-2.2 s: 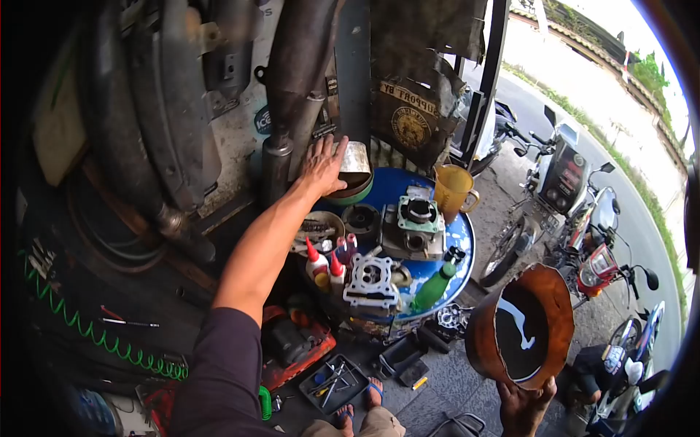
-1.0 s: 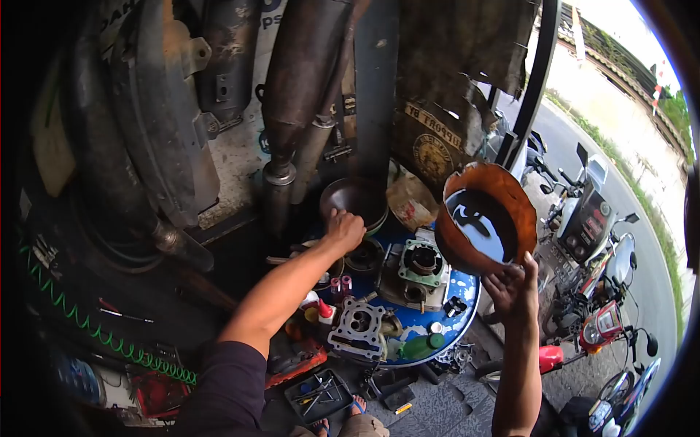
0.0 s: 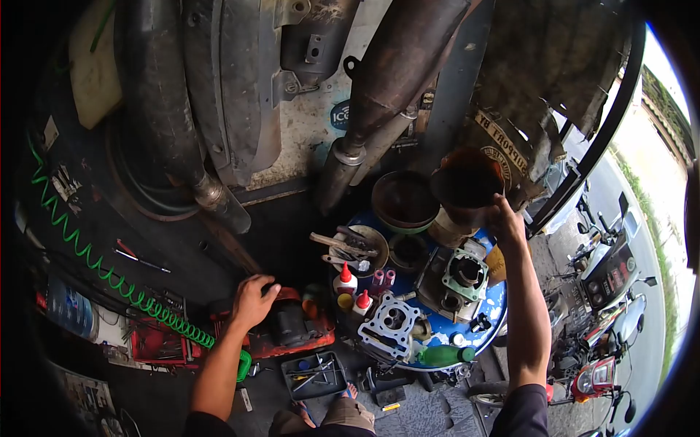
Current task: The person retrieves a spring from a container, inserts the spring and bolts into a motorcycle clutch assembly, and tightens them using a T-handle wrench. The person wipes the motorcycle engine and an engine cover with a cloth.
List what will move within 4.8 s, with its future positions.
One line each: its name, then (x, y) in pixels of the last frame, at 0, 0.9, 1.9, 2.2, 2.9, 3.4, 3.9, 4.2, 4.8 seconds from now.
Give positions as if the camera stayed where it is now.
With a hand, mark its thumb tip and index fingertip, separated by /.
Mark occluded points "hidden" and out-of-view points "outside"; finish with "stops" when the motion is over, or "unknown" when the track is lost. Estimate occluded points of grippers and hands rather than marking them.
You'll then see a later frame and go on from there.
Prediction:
rusty orange container: (470, 186) (466, 179) (459, 171) (458, 169) (456, 166) (455, 166) stops
left hand: (278, 287)/(273, 279) (261, 340)/(258, 338) (270, 346)/(265, 344) (273, 345)/(268, 342) (274, 346)/(269, 343) (278, 336)/(273, 331) (337, 239)/(337, 234) (425, 170)/(424, 169) (438, 165)/(432, 163)
right hand: (500, 194)/(495, 211) (487, 185)/(488, 197) (478, 185)/(484, 184) (475, 185)/(488, 179) (471, 184)/(487, 176) (469, 185)/(486, 175) (467, 185)/(487, 173) (467, 190)/(486, 177) (466, 193)/(492, 179)

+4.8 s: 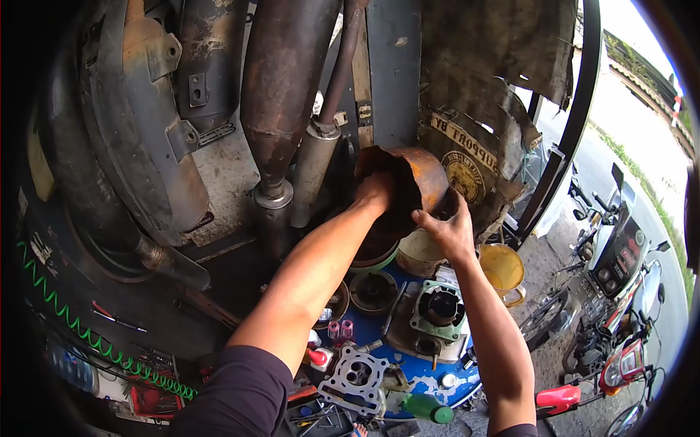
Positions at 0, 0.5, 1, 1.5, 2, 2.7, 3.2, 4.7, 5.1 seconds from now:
rusty orange container: (402, 188) (399, 188) (368, 199) (356, 213) (366, 212) (366, 212) hidden hidden hidden
clutch coil spring: hidden hidden hidden (339, 245) (332, 244) (267, 340) outside hidden hidden
left hand: (391, 186)/(386, 185) (374, 202)/(371, 196) (338, 222)/(334, 222) (335, 241)/(330, 242) (326, 242)/(320, 248) (260, 335)/(270, 351) outside outside outside
right hand: (417, 215)/(452, 189) (412, 220)/(451, 183) (385, 239)/(410, 184) (380, 250)/(388, 195) (478, 295)/(491, 266) outside unknown

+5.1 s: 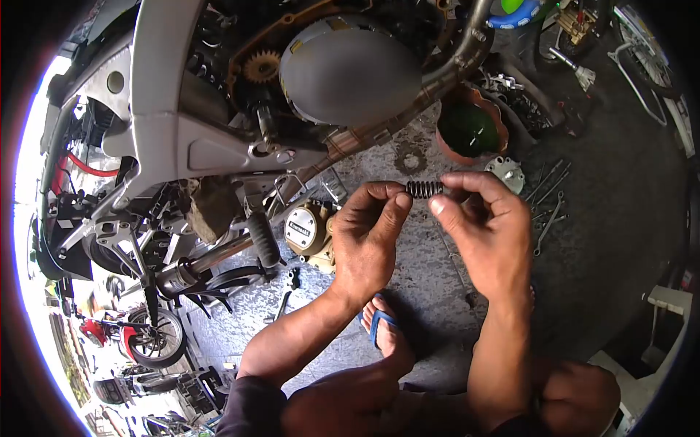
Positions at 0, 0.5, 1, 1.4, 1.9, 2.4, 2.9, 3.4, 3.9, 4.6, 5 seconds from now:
clutch coil spring: (423, 189) (431, 170) (420, 120) (391, 77) (369, 72) stops
brown cloth rag: (211, 208) (211, 208) (211, 208) (211, 208) (211, 208) (211, 208) (234, 291) (245, 293) (297, 282) (193, 193) (195, 200)
clutch bolt with washer: hidden hidden hidden hidden hidden hidden hidden hidden hidden (467, 248) (425, 129)
left hand: (405, 197)/(406, 195) (406, 193)/(397, 175) (400, 184)/(392, 169) (390, 193)/(386, 183) (386, 196)/(383, 187) (237, 261)/(215, 255) (250, 340)/(228, 328) (231, 318)/(227, 295) (285, 302)/(276, 272) (210, 204)/(200, 191) (215, 241)/(211, 240)
right hand: (436, 203)/(449, 187) (452, 179)/(446, 166) (423, 137)/(432, 120) (388, 92)/(400, 69) (375, 85)/(376, 65) (411, 122)/(440, 81) (214, 296)/(214, 281) (259, 328)/(247, 304) (322, 296)/(319, 286) (463, 246)/(469, 240) (426, 143)/(428, 126)

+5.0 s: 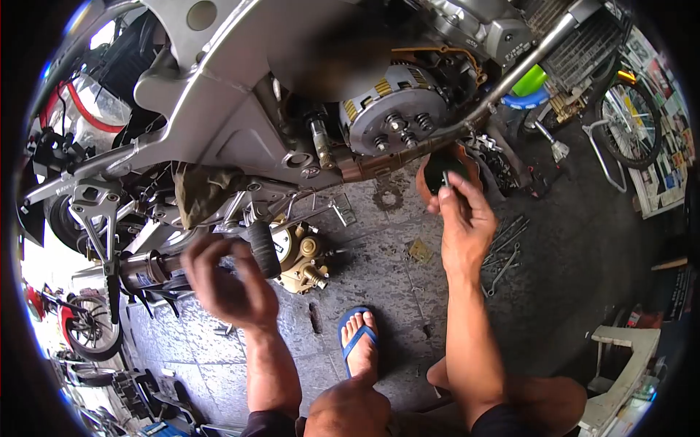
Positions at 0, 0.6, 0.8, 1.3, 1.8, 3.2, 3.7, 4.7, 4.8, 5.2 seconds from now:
brown cloth rag: (206, 191) (206, 191) (206, 191) (206, 191) (206, 191) (206, 191) (206, 191) (234, 285) (222, 305) (241, 296)
clutch bolt with washer: (446, 180) (430, 129) (429, 128) (426, 124) (426, 124) (443, 114) (422, 129) (425, 123) stops
left hand: (236, 244)/(232, 242) (284, 231)/(280, 231) (285, 231)/(281, 231) (290, 228)/(282, 230) (303, 252)/(296, 243) (301, 269)/(283, 246) (298, 267)/(286, 241) (195, 325)/(215, 286) (204, 335)/(221, 291) (212, 308)/(235, 284)
right hand: (446, 192)/(449, 179) (429, 135)/(439, 121) (431, 132)/(442, 126) (428, 133)/(434, 131) (427, 129)/(430, 136) (441, 112)/(453, 124) (429, 124)/(429, 142) (229, 329)/(233, 294) (234, 331)/(246, 295) (250, 332)/(257, 321)

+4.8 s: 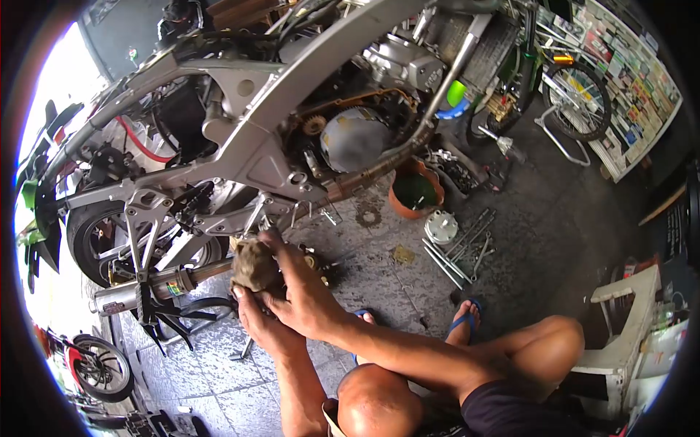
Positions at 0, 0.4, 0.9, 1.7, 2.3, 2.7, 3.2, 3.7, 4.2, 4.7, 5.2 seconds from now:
brown cloth rag: (256, 267) (265, 276) (219, 203) (231, 196) stops
T-handle wrench: (472, 238) (472, 238) (472, 238) (475, 235) (485, 246) (440, 224) (422, 200) (414, 206) (415, 209) (415, 203) (418, 204)
left hand: (242, 290)/(255, 260) (244, 280)/(259, 267) (232, 208)/(209, 211) (219, 244)/(220, 236) (442, 239)/(433, 251) (419, 168)/(429, 196) (456, 214)/(461, 242) (466, 246)/(468, 275) (460, 229)/(466, 257) (472, 242)/(475, 271) (455, 227)/(464, 259)
right hand: (269, 271)/(278, 244) (273, 298)/(277, 295) (369, 243)/(368, 243) (462, 257)/(470, 261) (489, 275)/(482, 270) (498, 293)/(477, 269) (492, 271)/(479, 298) (493, 297)/(492, 270) (494, 300)/(498, 262) (471, 303)/(461, 282) (465, 311)/(458, 291)

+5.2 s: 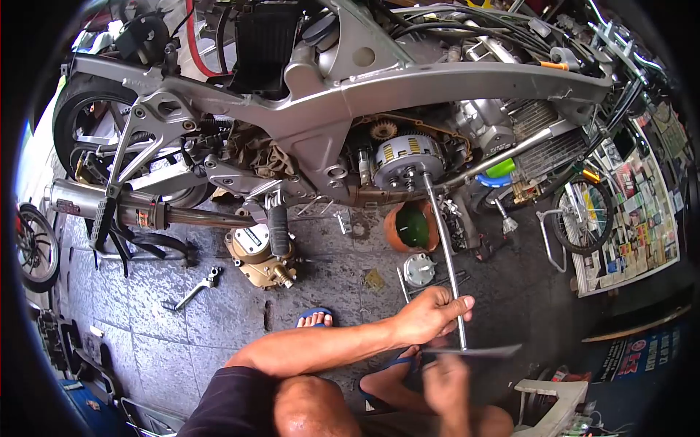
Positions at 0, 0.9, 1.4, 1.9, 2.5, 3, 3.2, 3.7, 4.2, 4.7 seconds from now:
left hand: (472, 296)/(463, 324) (470, 302)/(459, 327) (463, 283)/(456, 310) (461, 272)/(453, 297) (461, 268)/(452, 289) (459, 266)/(451, 287) (465, 261)/(458, 284) (461, 262)/(455, 283) stops
right hand: (436, 365)/(435, 345) (484, 359)/(492, 329) (473, 355)/(481, 330) (415, 374)/(411, 354) (464, 340)/(439, 354) (472, 337)/(445, 353) (479, 335)/(449, 352) (473, 334)/(449, 351) (449, 341)/(458, 329) (486, 322)/(475, 305)

